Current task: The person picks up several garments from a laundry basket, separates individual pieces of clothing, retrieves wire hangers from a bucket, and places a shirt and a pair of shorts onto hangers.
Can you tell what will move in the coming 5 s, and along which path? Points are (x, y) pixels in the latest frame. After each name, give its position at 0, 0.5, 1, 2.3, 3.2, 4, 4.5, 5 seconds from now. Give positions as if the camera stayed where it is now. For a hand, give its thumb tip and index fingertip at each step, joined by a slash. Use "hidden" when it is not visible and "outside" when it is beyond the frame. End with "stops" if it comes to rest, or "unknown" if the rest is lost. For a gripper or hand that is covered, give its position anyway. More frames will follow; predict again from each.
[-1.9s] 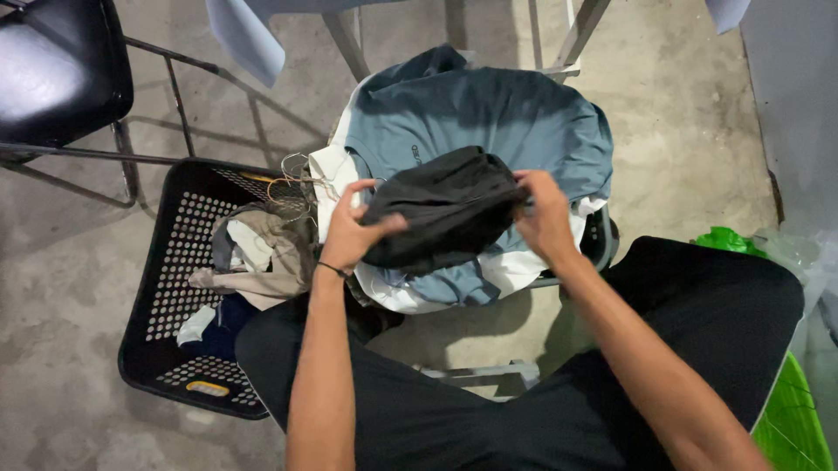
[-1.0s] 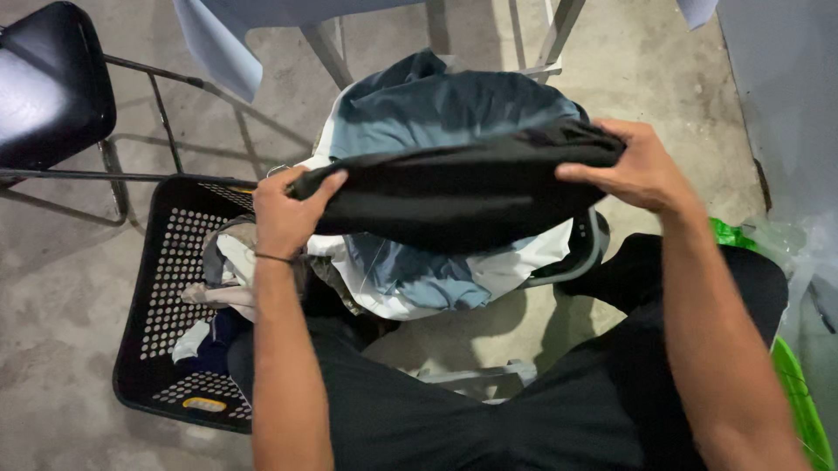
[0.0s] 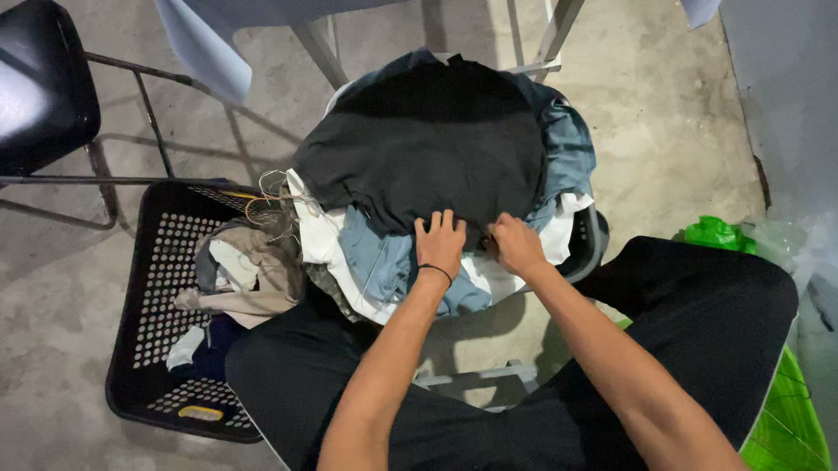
black T-shirt with white logo: (426, 150) (405, 150) (441, 202) (451, 193) (445, 210) (431, 201) (458, 166) (468, 242)
left hand: (458, 243)/(461, 222) (449, 158)/(439, 156) (447, 200)/(451, 162) (380, 219)/(371, 164) (389, 289)/(375, 205) (447, 233)/(446, 223) (425, 138)/(416, 141) (427, 254)/(416, 227)
right hand: (492, 243)/(492, 234) (480, 227)/(493, 190) (522, 174)/(517, 170) (581, 175)/(559, 160) (548, 207)/(595, 148) (490, 230)/(481, 214) (532, 144)/(538, 137) (524, 260)/(521, 245)

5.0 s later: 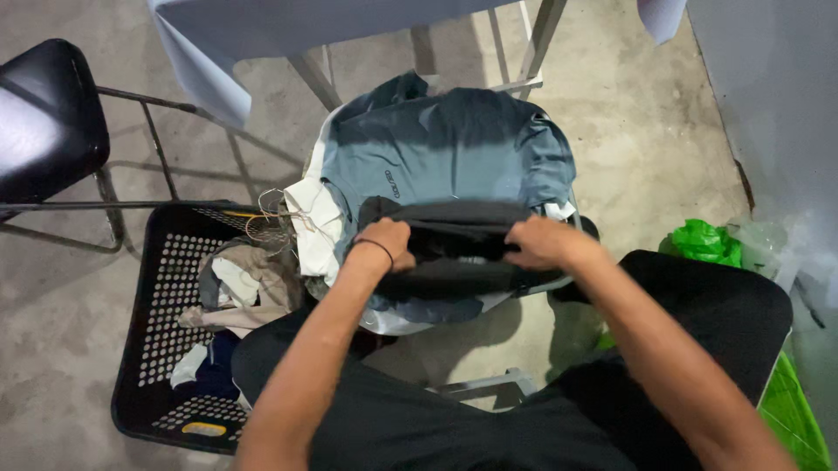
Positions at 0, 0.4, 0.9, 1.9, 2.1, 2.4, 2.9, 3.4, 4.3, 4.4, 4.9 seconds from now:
black T-shirt with white logo: (452, 246) (460, 244) (448, 249) (455, 213) (444, 224) (448, 215) (468, 209) (474, 204) (460, 186) (473, 178) (481, 173)
left hand: (412, 258)/(402, 233) (392, 272)/(403, 213) (434, 240)/(446, 226) (426, 137)/(428, 144) (438, 141)/(426, 122) (385, 189)/(401, 134) (396, 226)/(427, 218) (416, 226)/(402, 200) (371, 159)/(361, 146) (380, 171)/(372, 149) (334, 151)/(315, 146)
right hand: (505, 261)/(503, 246) (520, 270)/(516, 201) (466, 243)/(471, 227) (503, 161)/(517, 156) (453, 204)/(466, 171) (518, 178)/(513, 159) (541, 174)/(531, 133) (570, 167)/(565, 138) (636, 161)/(623, 137) (671, 125)/(654, 99) (684, 92)/(658, 78)

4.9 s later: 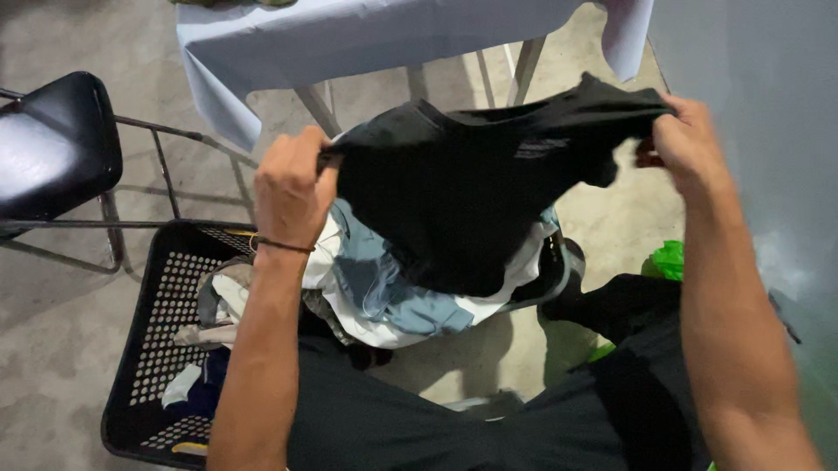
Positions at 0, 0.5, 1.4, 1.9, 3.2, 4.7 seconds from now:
black T-shirt with white logo: (471, 183) (503, 182) (398, 201) (391, 197) stops
thin wire hanger: hidden hidden (376, 289) (391, 276) (448, 261) (397, 164)
left hand: (341, 153)/(324, 147) (414, 213)/(383, 195) (298, 236)/(285, 229) (397, 270)/(370, 248) (407, 289)/(419, 282) (344, 222)/(330, 234)
right hand: (650, 117)/(627, 105) (673, 26)/(651, 10) (392, 210)/(386, 207) (409, 279)/(403, 271) (500, 243)/(511, 234) (386, 221)/(400, 205)

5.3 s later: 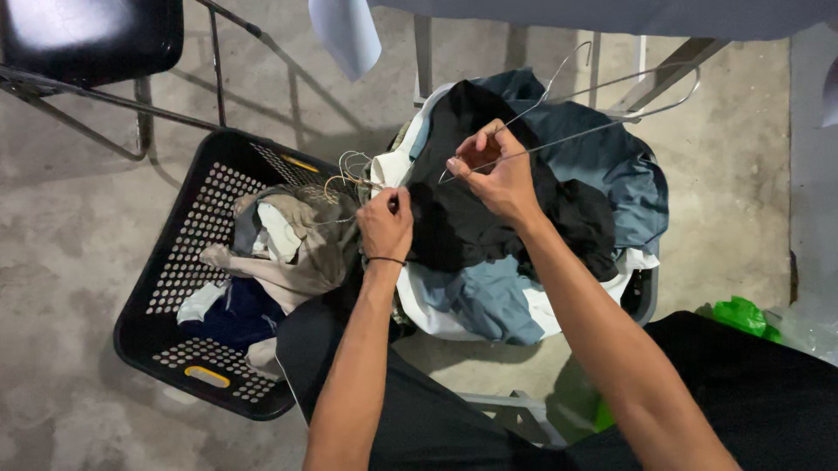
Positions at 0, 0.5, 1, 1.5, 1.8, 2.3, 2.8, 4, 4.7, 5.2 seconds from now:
black T-shirt with white logo: (487, 203) (510, 204) (504, 222) (515, 224) (518, 227) (513, 240) (509, 245) (506, 227) (521, 219) (511, 215)
thin wire hanger: (563, 115) (490, 132) (470, 165) (470, 183) (471, 186) (458, 198) (458, 203) (504, 179) (493, 183) (509, 158)
left hand: (404, 187)/(401, 193) (430, 214)/(417, 187) (422, 220)/(420, 183) (417, 234)/(444, 194) (400, 233)/(448, 193) (384, 214)/(416, 204) (403, 208)/(413, 198) (410, 225)/(420, 215) (467, 254)/(469, 193) (460, 254)/(458, 186)
right hand: (451, 164)/(483, 152) (421, 177)/(445, 160) (465, 177)/(488, 152) (473, 202)/(495, 176) (474, 204)/(501, 177) (497, 214)/(496, 174) (511, 220)/(502, 180) (504, 164)/(535, 152) (481, 173)/(510, 153) (510, 147)/(508, 140)

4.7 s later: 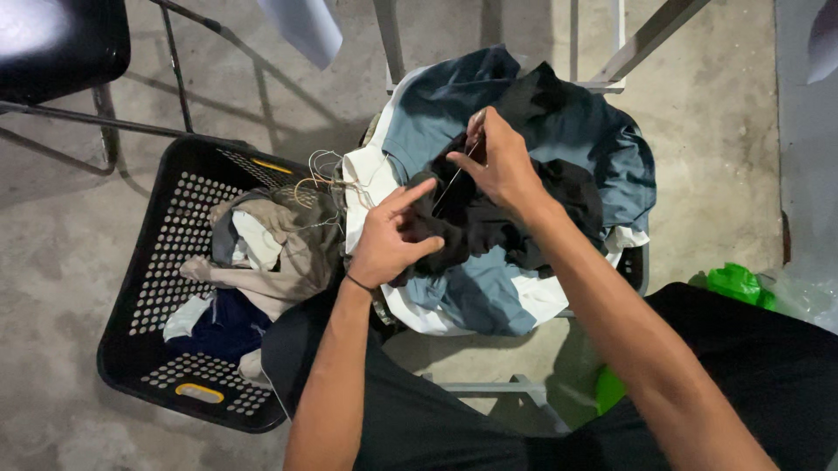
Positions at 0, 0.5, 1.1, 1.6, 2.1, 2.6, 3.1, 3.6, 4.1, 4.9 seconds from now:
black T-shirt with white logo: (495, 203) (484, 200) (484, 206) (461, 200) (471, 184) (485, 180) (486, 178) (492, 179) (492, 182) (472, 187)
thin wire hanger: (461, 170) (474, 142) (420, 179) (381, 217) (380, 193) (401, 199) (405, 204) (417, 222) (415, 222) (369, 199)
left hand: (440, 246)/(437, 183) (431, 250)/(423, 178) (420, 196)/(419, 189) (363, 178)/(369, 180) (344, 168)/(355, 173) (365, 170)/(374, 165) (367, 162)/(372, 163) (375, 163)/(380, 156) (374, 167)/(378, 164) (397, 205)/(374, 189)
right hand: (448, 160)/(476, 137) (475, 130)/(473, 122) (452, 165)/(451, 129) (515, 238)/(535, 227) (661, 154)/(658, 161) (540, 222)/(543, 220) (466, 262)/(453, 244) (487, 296)/(487, 276) (435, 277)/(442, 263) (517, 183)/(517, 181)

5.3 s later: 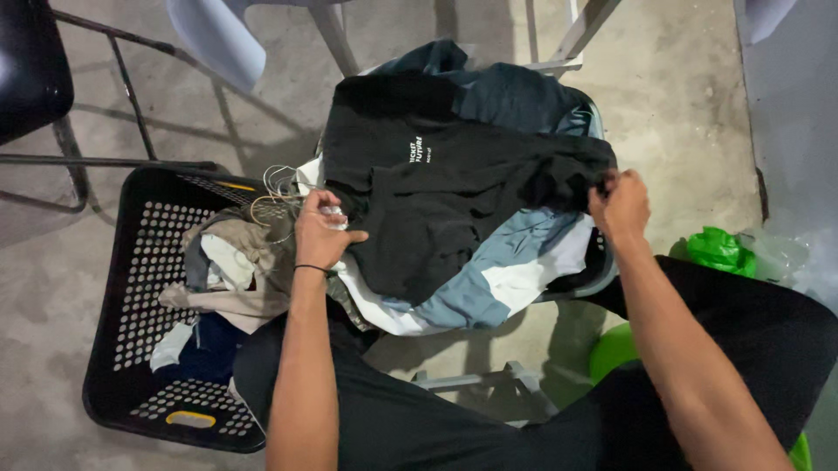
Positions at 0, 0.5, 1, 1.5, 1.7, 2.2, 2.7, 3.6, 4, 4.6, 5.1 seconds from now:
black T-shirt with white logo: (439, 181) (438, 179) (455, 177) (462, 188) (459, 202) (483, 220) (491, 232) (484, 212) (483, 208) (490, 209) (491, 195)
thin wire hanger: (334, 212) (328, 212) (430, 230) stops
left hand: (367, 235)/(336, 206) (344, 219)/(268, 201) (493, 244)/(478, 210) (488, 273)/(475, 276) (490, 301)/(470, 312) (472, 225)/(473, 223) (423, 129)/(425, 84) (412, 222)/(399, 217) (371, 231)/(349, 215) (355, 222)/(316, 204) (364, 220)/(330, 206)
right hand: (593, 189)/(608, 170) (630, 176)/(631, 160) (600, 177)/(600, 166) (564, 222)/(539, 187) (557, 231)/(542, 217) (584, 241)/(573, 223) (582, 182)/(583, 165) (567, 270)/(554, 229) (594, 237)/(600, 209) (622, 217)/(621, 203) (451, 255)/(459, 233)

